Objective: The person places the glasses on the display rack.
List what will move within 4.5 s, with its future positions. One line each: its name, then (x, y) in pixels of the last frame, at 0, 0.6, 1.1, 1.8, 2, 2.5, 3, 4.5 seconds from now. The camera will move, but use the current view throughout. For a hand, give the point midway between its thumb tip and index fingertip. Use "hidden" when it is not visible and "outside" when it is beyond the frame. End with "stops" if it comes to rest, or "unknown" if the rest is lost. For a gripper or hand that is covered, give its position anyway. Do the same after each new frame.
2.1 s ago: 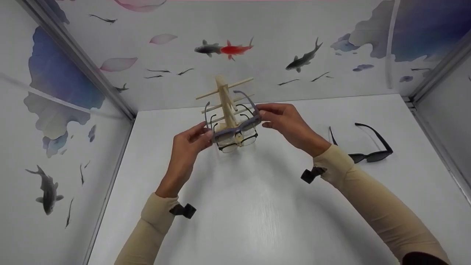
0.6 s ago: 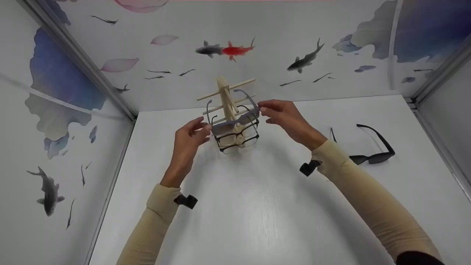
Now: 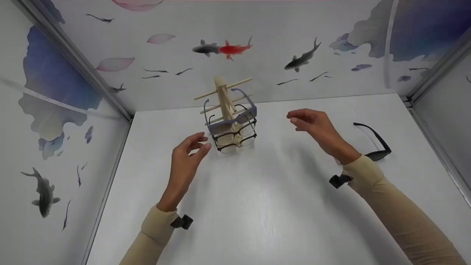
left hand: (212, 140) (238, 153) (263, 161) (289, 169) (295, 168) (312, 167) (326, 162) (338, 158)
right hand: (292, 119) (323, 133) (355, 143) (389, 153) (391, 154) (394, 156) (391, 156) (384, 156)

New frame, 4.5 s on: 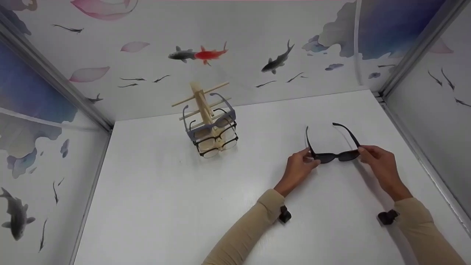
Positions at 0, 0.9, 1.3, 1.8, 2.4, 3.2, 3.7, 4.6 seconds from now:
black sunglasses: (336, 155) (317, 155) (310, 154) (299, 154) (289, 154) (279, 147) (276, 138) (269, 123)
left hand: (318, 154) (298, 149) (289, 149) (279, 147) (267, 147) (256, 141) (251, 133) (241, 122)
right hand: (360, 150) (343, 152) (335, 150) (324, 149) (315, 148) (308, 142) (305, 133) (299, 114)

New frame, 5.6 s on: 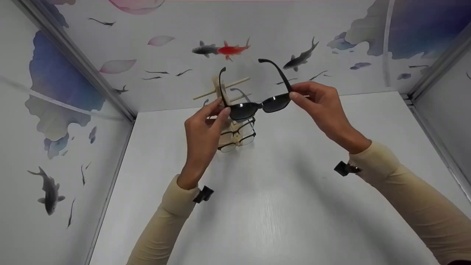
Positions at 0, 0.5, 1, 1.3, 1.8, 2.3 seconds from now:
black sunglasses: (260, 105) (246, 102) (235, 102) (231, 101) stops
left hand: (230, 107) (215, 104) (205, 105) (203, 105) (203, 108) (204, 110)
right hand: (292, 95) (278, 91) (265, 88) (260, 88) (257, 91) (257, 91)

